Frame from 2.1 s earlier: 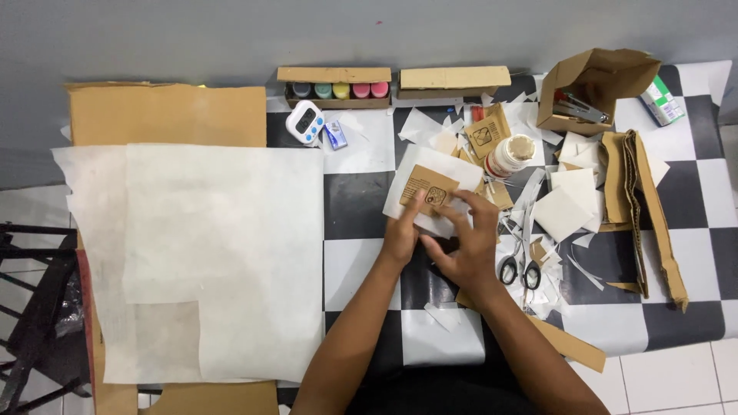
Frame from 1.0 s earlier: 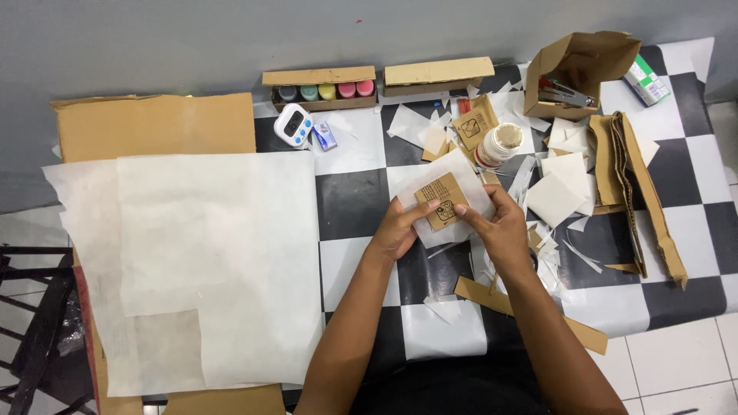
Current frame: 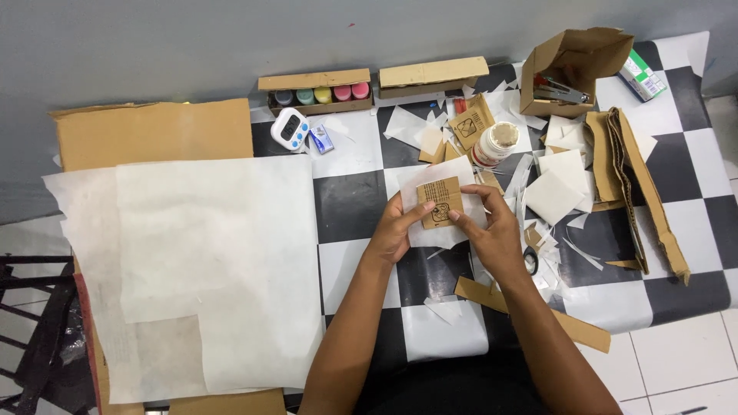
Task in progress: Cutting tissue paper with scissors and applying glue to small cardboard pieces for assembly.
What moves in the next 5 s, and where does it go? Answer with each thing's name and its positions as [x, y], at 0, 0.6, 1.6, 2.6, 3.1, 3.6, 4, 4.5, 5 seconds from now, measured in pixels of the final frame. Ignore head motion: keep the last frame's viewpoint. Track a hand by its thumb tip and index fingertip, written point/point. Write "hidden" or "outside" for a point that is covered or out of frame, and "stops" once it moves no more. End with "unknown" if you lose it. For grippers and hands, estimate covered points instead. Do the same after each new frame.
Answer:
white tissue square with printed cardboard piece: [441, 202] [439, 203] [438, 202] [437, 198] [436, 197] [435, 198] [434, 197] [434, 197] [414, 188]
left hand: [436, 201]/[432, 185] [435, 204]/[432, 188] [436, 206]/[431, 187] [432, 202]/[429, 185] [432, 202]/[430, 185] [432, 200]/[429, 184] [432, 198]/[430, 183] [431, 197]/[428, 181] [409, 188]/[408, 174]
right hand: [452, 211]/[464, 185] [451, 208]/[465, 186] [451, 205]/[464, 192] [448, 205]/[470, 171] [448, 206]/[461, 182] [447, 206]/[461, 182] [448, 206]/[459, 184] [447, 206]/[461, 180] [506, 205]/[511, 197]

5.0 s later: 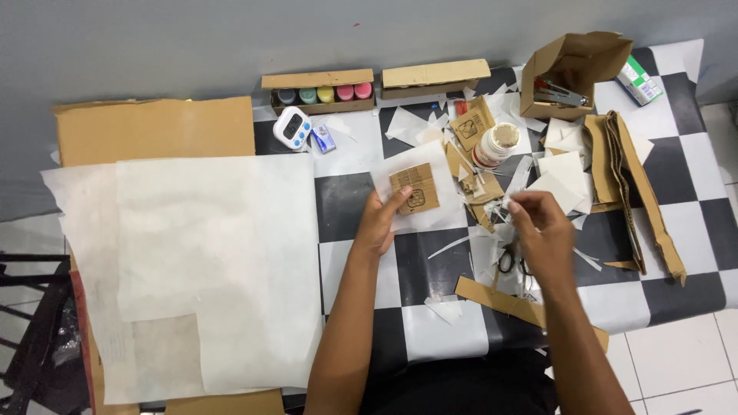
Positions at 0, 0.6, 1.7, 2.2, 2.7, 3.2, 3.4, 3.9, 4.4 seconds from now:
white tissue square with printed cardboard piece: [415, 188] [404, 179] [434, 207] [411, 190] [399, 185] stops
black-handled scissors: [513, 248] [513, 248] [513, 248] [513, 248] [515, 240] [527, 242] [513, 253] [459, 242] [458, 238]
left hand: [410, 188]/[409, 174] [399, 176]/[393, 165] [433, 208]/[432, 194] [413, 191]/[409, 178] [399, 185]/[393, 170] [385, 190]/[386, 169] [387, 191]/[388, 171] [392, 190]/[388, 169] [393, 188]/[390, 170]
right hand: [506, 205]/[512, 197] [498, 249]/[505, 237] [443, 214]/[445, 193] [501, 229]/[510, 221] [512, 272]/[528, 252] [534, 264]/[527, 243] [507, 280]/[508, 245] [452, 274]/[447, 229] [455, 265]/[452, 223]

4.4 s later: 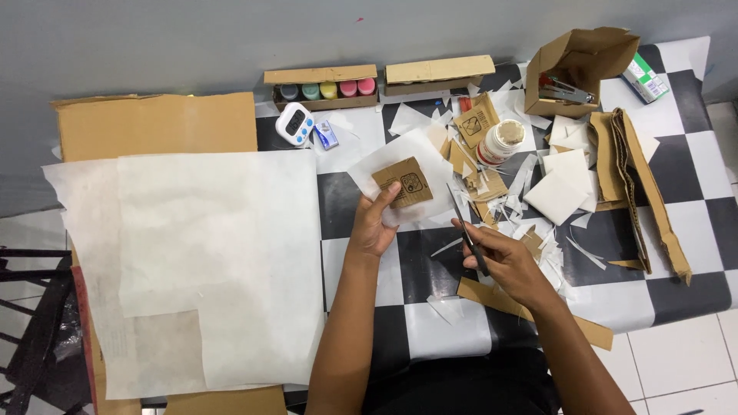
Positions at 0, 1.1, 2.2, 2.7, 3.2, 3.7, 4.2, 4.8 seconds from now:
black-handled scissors: [466, 233] [467, 227] [463, 220] [465, 219] [463, 216] [462, 211] [463, 207] [467, 192]
left hand: [398, 184]/[396, 166] [400, 182]/[396, 165] [402, 183]/[398, 167] [406, 186]/[403, 171] [405, 185]/[403, 169] [408, 187]/[406, 169] stops
right hand: [460, 262]/[457, 220] [461, 256]/[460, 219] [457, 249]/[457, 212] [456, 243]/[456, 206] [454, 242]/[456, 207] [454, 237]/[457, 201] [453, 232]/[459, 193] [456, 217]/[462, 181]

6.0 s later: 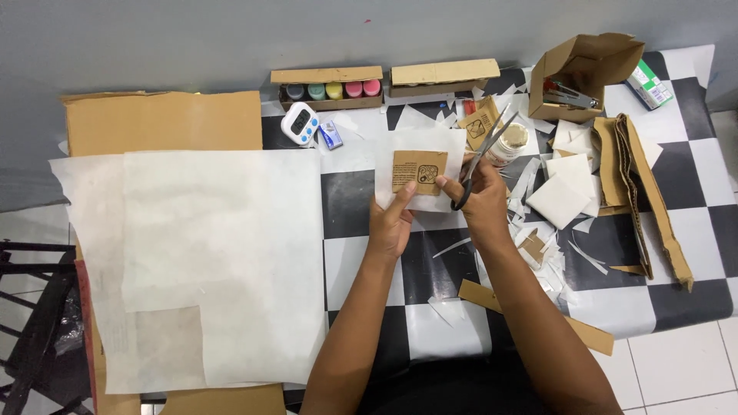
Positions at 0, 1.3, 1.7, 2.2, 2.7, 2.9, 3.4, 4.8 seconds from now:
white tissue square with printed cardboard piece: [419, 172] [375, 161] [375, 161] [374, 161] [373, 161] [374, 162] [380, 164] [382, 164]
black-handled scissors: [477, 160] [423, 218] [423, 218] [424, 219] [425, 220] [424, 219] [428, 212] [428, 204]
left hand: [416, 180]/[405, 157] [373, 172]/[356, 155] [373, 173]/[356, 155] [371, 173]/[354, 156] [371, 172]/[353, 155] [372, 173]/[354, 156] [377, 174]/[360, 156] [379, 175]/[362, 155]
right hand: [430, 178]/[449, 164] [403, 242]/[409, 223] [403, 241]/[409, 224] [405, 239]/[412, 226] [405, 239]/[412, 229] [406, 240]/[412, 228] [405, 235]/[412, 217] [407, 225]/[413, 212]

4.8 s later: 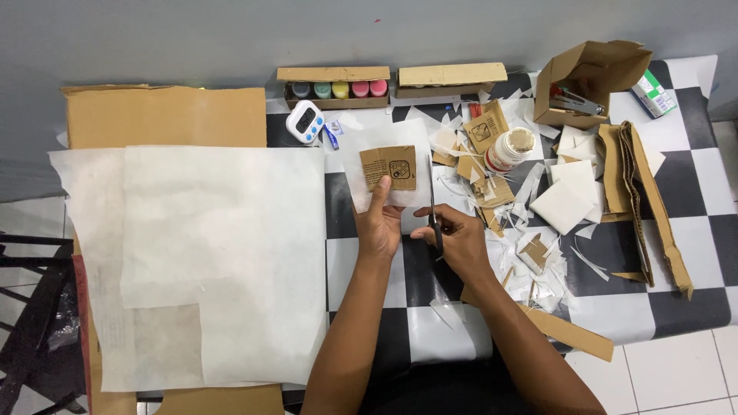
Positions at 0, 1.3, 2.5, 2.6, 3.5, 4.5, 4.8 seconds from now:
white tissue square with printed cardboard piece: [389, 167] [393, 170] [399, 173] [400, 173] [398, 173] [439, 190] [437, 192]
black-handled scissors: [434, 209] [437, 197] [441, 189] [442, 189] [441, 183] [508, 194] [503, 197]
left hand: [385, 178]/[368, 158] [391, 178]/[372, 159] [395, 182]/[377, 159] [395, 182]/[379, 160] [395, 183]/[381, 160] [437, 196]/[432, 176] [435, 198]/[428, 177]
right hand: [412, 229]/[418, 216] [413, 215]/[420, 209] [412, 208]/[422, 195] [412, 208]/[422, 194] [414, 200]/[425, 195] [457, 195]/[477, 190] [452, 202]/[471, 198]

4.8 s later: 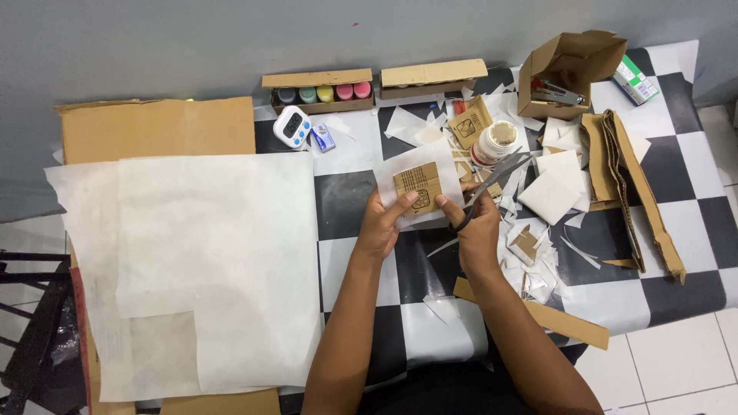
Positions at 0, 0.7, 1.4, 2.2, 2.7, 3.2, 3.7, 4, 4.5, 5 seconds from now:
white tissue square with printed cardboard piece: [419, 187] [399, 185] [400, 184] [398, 183] [398, 182] [402, 185] [408, 187] [405, 185] stops
black-handled scissors: [482, 188] [462, 239] [457, 233] [455, 230] [455, 228] [456, 227] [457, 217] [455, 215] stops
left hand: [418, 193]/[410, 173] [396, 187]/[389, 167] [396, 188]/[390, 168] [394, 186]/[388, 166] [394, 185]/[387, 164] [398, 188]/[390, 167] [404, 191]/[397, 171] [401, 188]/[395, 168] stops
right hand: [433, 196]/[452, 191] [445, 269]/[444, 243] [439, 259]/[440, 237] [439, 254]/[440, 234] [439, 253]/[441, 236] [439, 254]/[441, 232] [441, 245]/[444, 225] [439, 240]/[443, 223] [435, 233]/[440, 222] [435, 235]/[439, 221]

